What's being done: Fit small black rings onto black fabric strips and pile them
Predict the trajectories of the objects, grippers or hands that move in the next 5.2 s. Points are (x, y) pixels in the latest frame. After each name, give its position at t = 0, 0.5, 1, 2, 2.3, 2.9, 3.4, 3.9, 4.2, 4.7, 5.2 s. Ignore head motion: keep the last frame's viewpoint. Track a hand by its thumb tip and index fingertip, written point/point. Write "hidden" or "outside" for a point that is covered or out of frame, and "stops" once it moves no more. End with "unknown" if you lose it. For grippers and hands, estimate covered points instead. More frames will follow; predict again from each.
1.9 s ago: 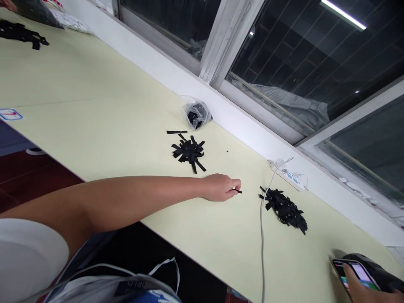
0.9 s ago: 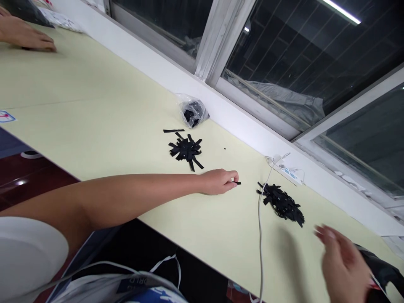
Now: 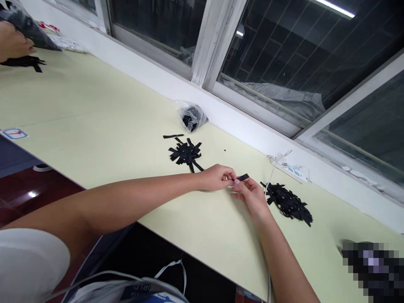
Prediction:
left hand: (235, 185)/(236, 183) (232, 181)/(238, 179) (232, 183)/(236, 184) (233, 178)/(230, 184) (231, 179)/(228, 182) (223, 165)/(230, 161) (233, 172)/(237, 173) (236, 177)/(237, 178) stops
right hand: (237, 180)/(237, 182) (234, 180)/(235, 180) (233, 180)/(233, 180) (237, 176)/(238, 178) (236, 178)/(238, 180) (245, 176)/(246, 178) (245, 176)/(246, 178) (244, 176)/(245, 178) (243, 176)/(244, 177) (239, 177)/(240, 177) (238, 178)/(238, 177)

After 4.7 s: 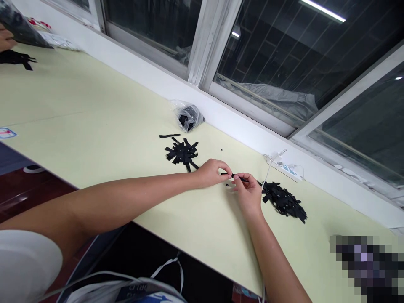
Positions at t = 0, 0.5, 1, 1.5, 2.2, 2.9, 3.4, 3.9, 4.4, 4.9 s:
left hand: (230, 177)/(232, 177) (229, 175)/(232, 174) (231, 176)/(232, 176) (225, 184)/(228, 189) (226, 191)/(226, 194) (226, 193)/(222, 192) (228, 186)/(228, 185) (232, 178)/(231, 177) (234, 177)/(232, 175) (234, 181)/(231, 175)
right hand: (235, 176)/(236, 176) (234, 177)/(234, 176) (235, 176)/(237, 175) (244, 173)/(247, 175) (243, 174)/(245, 175) (242, 174)/(245, 175) (242, 174)/(245, 175) (232, 178)/(235, 177) stops

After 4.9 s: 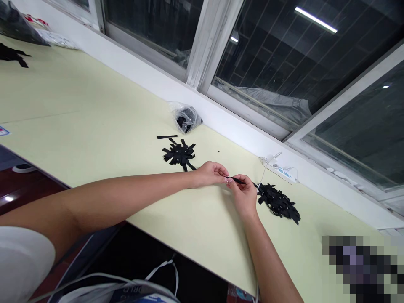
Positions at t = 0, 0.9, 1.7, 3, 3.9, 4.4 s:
black fabric strip: (235, 179) (236, 179) hidden (270, 189) hidden hidden
black fabric strip: hidden hidden hidden (216, 167) (224, 188) (230, 187)
left hand: (230, 182)/(228, 177) (227, 181)/(226, 177) (221, 183)/(225, 181) (211, 165)/(212, 168) (225, 193)/(231, 186) (223, 182)/(224, 184)

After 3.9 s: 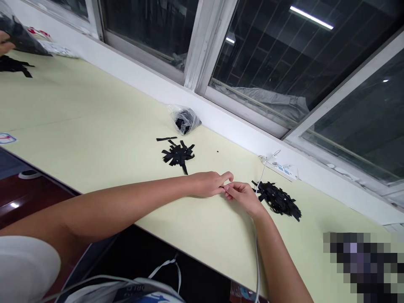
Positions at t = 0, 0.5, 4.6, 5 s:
black fabric strip: (223, 187) (229, 186) (227, 195) (229, 180)
left hand: (225, 192)/(230, 184) (222, 181)/(223, 183) (223, 189)/(228, 192) (220, 183)/(223, 187)
right hand: (226, 187)/(224, 193) (233, 180)/(227, 185) (262, 211)/(261, 205) (225, 181)/(222, 178)

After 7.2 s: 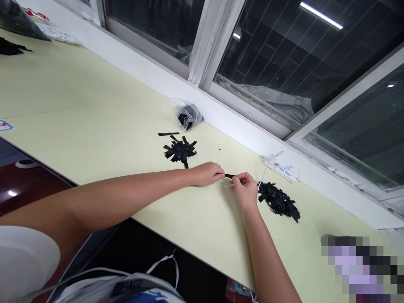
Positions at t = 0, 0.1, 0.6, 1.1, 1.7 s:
left hand: (225, 176)/(224, 181) (224, 177)/(223, 181) (220, 167)/(223, 167) (220, 167)/(224, 165) (225, 174)/(225, 167)
right hand: (233, 177)/(235, 179) (234, 177)/(236, 178) (241, 177)/(242, 175) (239, 175)/(238, 175) (237, 176)/(237, 175)

